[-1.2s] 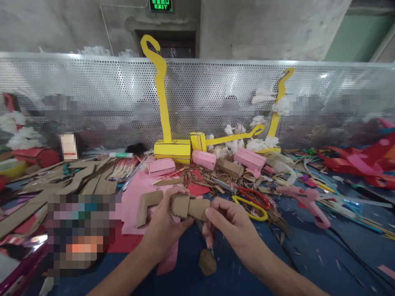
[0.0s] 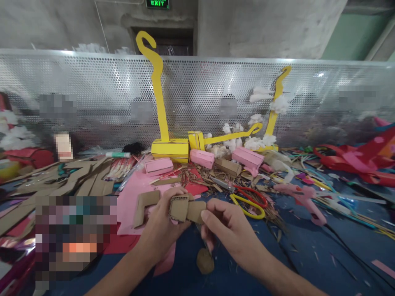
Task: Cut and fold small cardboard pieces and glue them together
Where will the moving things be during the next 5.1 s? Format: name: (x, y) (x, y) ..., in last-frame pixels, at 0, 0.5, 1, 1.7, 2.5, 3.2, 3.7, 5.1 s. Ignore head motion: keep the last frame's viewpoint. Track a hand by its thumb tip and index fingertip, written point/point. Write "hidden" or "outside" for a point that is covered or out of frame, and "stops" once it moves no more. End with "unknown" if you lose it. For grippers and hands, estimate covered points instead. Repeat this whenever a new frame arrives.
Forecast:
folded brown cardboard tube: (179, 207) (180, 209) (180, 208) (181, 209) (181, 210) (186, 211) (174, 197) (197, 230)
small flat cardboard piece: (197, 211) (198, 212) (198, 211) (198, 211) (197, 215) (199, 219) (189, 202) (205, 195)
left hand: (188, 213)/(183, 194) (188, 217)/(185, 196) (185, 220)/(185, 195) (184, 220)/(186, 196) (184, 215)/(186, 194) (181, 211)/(188, 191) (181, 208)/(176, 182) (209, 230)/(199, 199)
right hand: (201, 211)/(208, 229) (200, 212)/(209, 231) (201, 209)/(209, 228) (201, 209)/(210, 229) (219, 196)/(216, 203) (215, 195)/(215, 203) (229, 179)/(231, 188) (209, 202)/(204, 205)

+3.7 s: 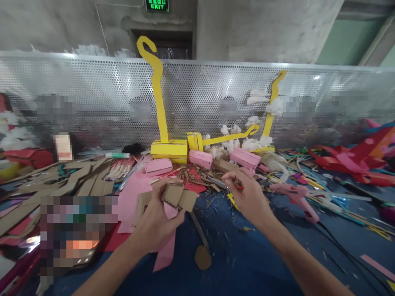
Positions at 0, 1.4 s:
folded brown cardboard tube: (173, 196) (196, 227)
small flat cardboard piece: (188, 201) (203, 193)
left hand: (180, 206)/(175, 181) (206, 227)/(197, 198)
right hand: (226, 178)/(227, 187) (207, 200)/(202, 204)

